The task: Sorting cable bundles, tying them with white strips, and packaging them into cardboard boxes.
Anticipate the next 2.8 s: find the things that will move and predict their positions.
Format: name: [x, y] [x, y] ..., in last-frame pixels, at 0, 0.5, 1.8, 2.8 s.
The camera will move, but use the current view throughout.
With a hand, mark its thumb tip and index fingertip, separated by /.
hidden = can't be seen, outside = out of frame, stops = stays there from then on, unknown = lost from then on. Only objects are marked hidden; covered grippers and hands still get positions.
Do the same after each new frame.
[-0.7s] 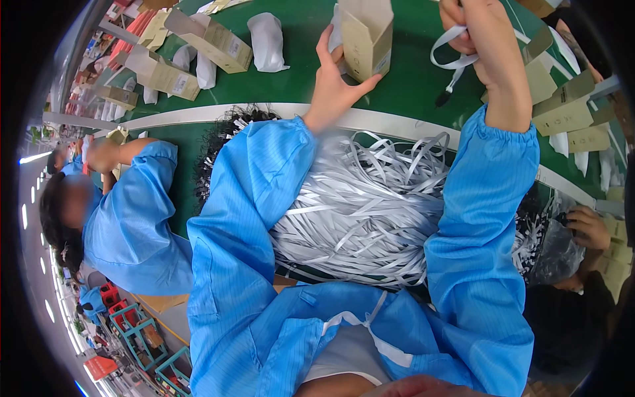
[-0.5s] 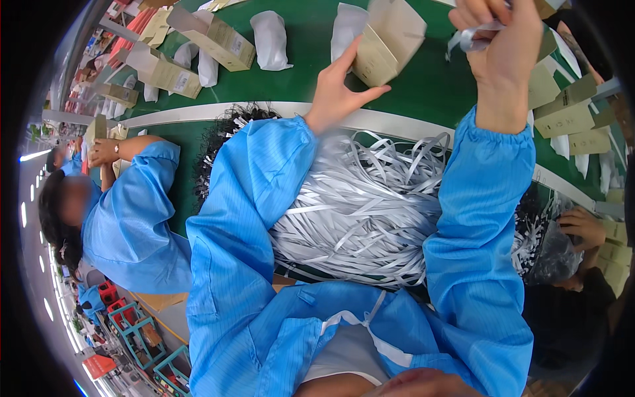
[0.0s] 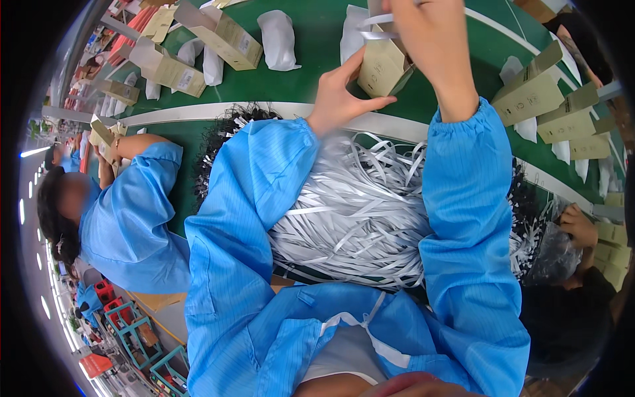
open beige cardboard box: [384, 60] [389, 53] [451, 61] [472, 63]
white strap: hidden hidden [386, 146] [362, 86]
left hand: [393, 104]/[376, 52] [394, 100]/[375, 48] [388, 140]/[393, 134] [345, 52]/[352, 48]
right hand: outside/[392, 1] outside/[390, 7] [481, 20]/[481, 13] [337, 79]/[354, 85]

